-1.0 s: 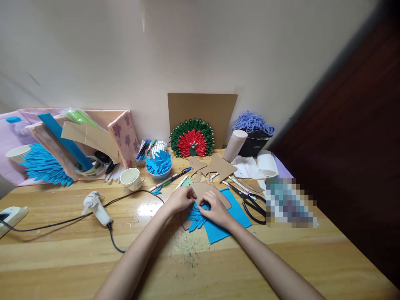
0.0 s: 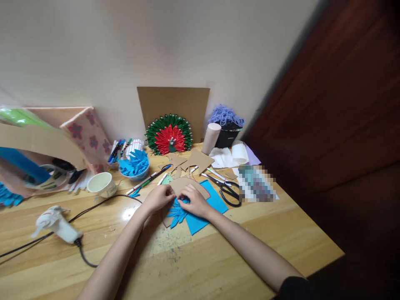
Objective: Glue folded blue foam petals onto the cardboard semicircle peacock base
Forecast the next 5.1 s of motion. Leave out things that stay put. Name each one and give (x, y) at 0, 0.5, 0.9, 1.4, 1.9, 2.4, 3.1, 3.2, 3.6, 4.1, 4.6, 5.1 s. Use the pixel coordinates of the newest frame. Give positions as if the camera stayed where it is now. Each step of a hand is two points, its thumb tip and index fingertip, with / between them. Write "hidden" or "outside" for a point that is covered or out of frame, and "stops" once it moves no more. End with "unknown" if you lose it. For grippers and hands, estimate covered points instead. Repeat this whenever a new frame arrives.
cardboard semicircle base with blue petals: (182, 198) (182, 198) (182, 198) (183, 196) (184, 197) (181, 196) (165, 176) (170, 179) (185, 178) (192, 181) stops
blue foam sheet: (205, 208) (205, 208) (205, 208) (205, 208) (205, 208) (205, 208) (191, 197) (190, 194) hidden hidden hidden hidden
left hand: (175, 195)/(173, 196) (179, 194)/(175, 195) (180, 193)/(176, 195) (179, 191)/(175, 194) (178, 191)/(175, 195) (172, 186)/(166, 186) (145, 169)/(144, 172) (152, 172)/(151, 175) (164, 174)/(164, 178) (180, 185)/(180, 182) (180, 187)/(179, 185) (180, 188)/(181, 187)
right hand: (179, 201)/(179, 200) (180, 199)/(180, 197) (206, 180)/(207, 171) (221, 176)/(221, 169) (196, 191)/(195, 192) (196, 192)/(197, 194) (196, 183)/(194, 185) (195, 180)/(192, 180) (207, 181)/(195, 186) (194, 193)/(193, 197) stops

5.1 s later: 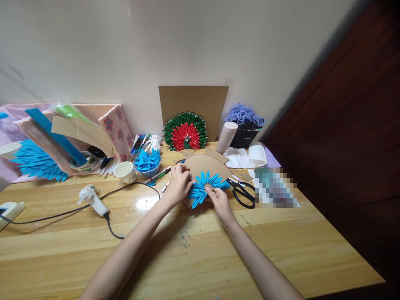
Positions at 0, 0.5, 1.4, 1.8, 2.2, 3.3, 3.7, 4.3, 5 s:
cardboard semicircle base with blue petals: (206, 176) (206, 176) (209, 173) (209, 173) (209, 173) (207, 174) (206, 174) (202, 177) (191, 194)
left hand: (193, 181)/(194, 180) (193, 177)/(190, 175) (194, 177)/(191, 177) (199, 181)/(196, 180) (197, 178)/(195, 179) (193, 178)/(192, 177) (192, 177)/(190, 174) (192, 176)/(192, 172) (181, 177)/(180, 173)
right hand: (206, 188)/(206, 192) (206, 188)/(208, 194) (210, 187)/(209, 191) (210, 187)/(209, 191) (209, 187)/(208, 190) (208, 188)/(207, 192) (207, 188)/(207, 192) (206, 189)/(203, 194) (215, 186)/(214, 186)

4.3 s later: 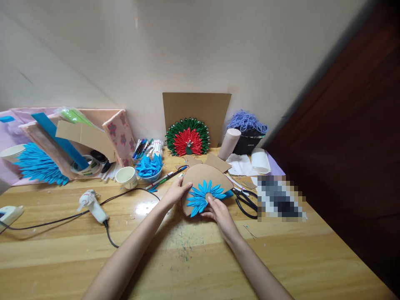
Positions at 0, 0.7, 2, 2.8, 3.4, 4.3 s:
cardboard semicircle base with blue petals: (205, 185) (193, 201) (191, 205) stops
left hand: (195, 184)/(195, 179) (183, 184)/(182, 180) (208, 201)/(207, 202) (209, 201)/(210, 203) (207, 208)/(203, 208) (78, 241)/(81, 244)
right hand: (210, 198)/(206, 203) (219, 194)/(217, 195) (212, 203)/(211, 205) (210, 202)/(210, 204) (207, 208)/(207, 209) (98, 227)/(100, 227)

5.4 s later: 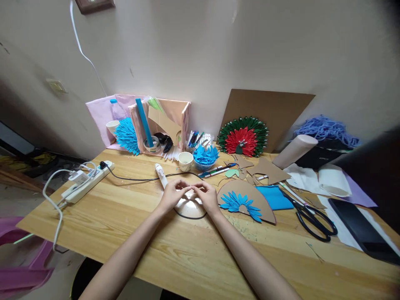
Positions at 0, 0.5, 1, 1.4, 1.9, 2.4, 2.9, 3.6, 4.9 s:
left hand: (192, 187)/(190, 188) (190, 195)/(189, 195) (190, 195)/(189, 196) (189, 189)/(188, 191) (189, 187)/(188, 179) (188, 185)/(188, 188) (189, 186)/(189, 185) (183, 194)/(182, 196) (211, 173)/(212, 175)
right hand: (192, 187)/(192, 187) (189, 194)/(191, 193) (190, 195)/(191, 195) (192, 190)/(191, 188) (194, 187)/(192, 188) (194, 187)/(192, 187) (194, 187)/(192, 187) (187, 190)/(188, 192) (270, 192)/(266, 191)

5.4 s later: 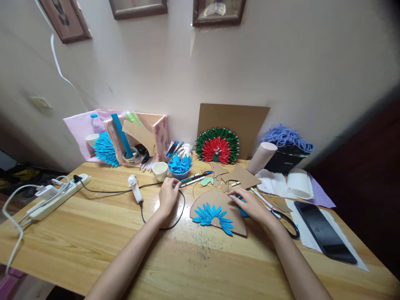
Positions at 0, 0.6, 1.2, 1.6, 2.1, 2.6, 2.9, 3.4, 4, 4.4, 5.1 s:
white hot glue gun: (135, 188) (135, 188) (140, 186) (141, 191) (140, 194) (141, 193) (141, 193) (142, 191) (135, 188) stops
folded blue foam petal: hidden (125, 204) (121, 187) (122, 190) (125, 190) (126, 190) (126, 190) (125, 190) (118, 198) (156, 206) (208, 196)
left hand: (180, 182)/(180, 184) (120, 207)/(122, 206) (119, 191)/(121, 187) (119, 191)/(118, 190) (122, 192)/(119, 190) (122, 192)/(120, 190) (122, 192)/(120, 190) (122, 191)/(119, 190) (114, 201)/(114, 200) (151, 205)/(151, 204) (207, 194)/(209, 188)
right hand: (231, 195)/(228, 197) (146, 205)/(145, 202) (134, 196)/(136, 190) (136, 202)/(137, 197) (136, 204)/(137, 197) (136, 204)/(137, 196) (137, 203)/(138, 196) (138, 201)/(138, 200) (132, 197)/(135, 194) (200, 195)/(197, 190) (216, 205)/(216, 206)

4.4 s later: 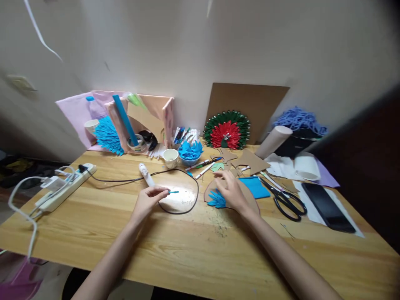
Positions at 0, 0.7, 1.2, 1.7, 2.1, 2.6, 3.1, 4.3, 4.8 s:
folded blue foam petal: (174, 193) (222, 180) (224, 185) (224, 187) stops
left hand: (169, 192)/(168, 191) (221, 179)/(223, 173) (224, 183)/(226, 179) (225, 186)/(227, 181) (225, 186)/(228, 182) (227, 188)/(229, 183) (230, 189)/(231, 184) (229, 189)/(231, 184) (227, 192)/(230, 186)
right hand: (217, 180)/(213, 176) (230, 188)/(229, 190) (230, 188)/(230, 190) (229, 189)/(230, 191) (229, 188)/(230, 190) (229, 189)/(230, 190) stops

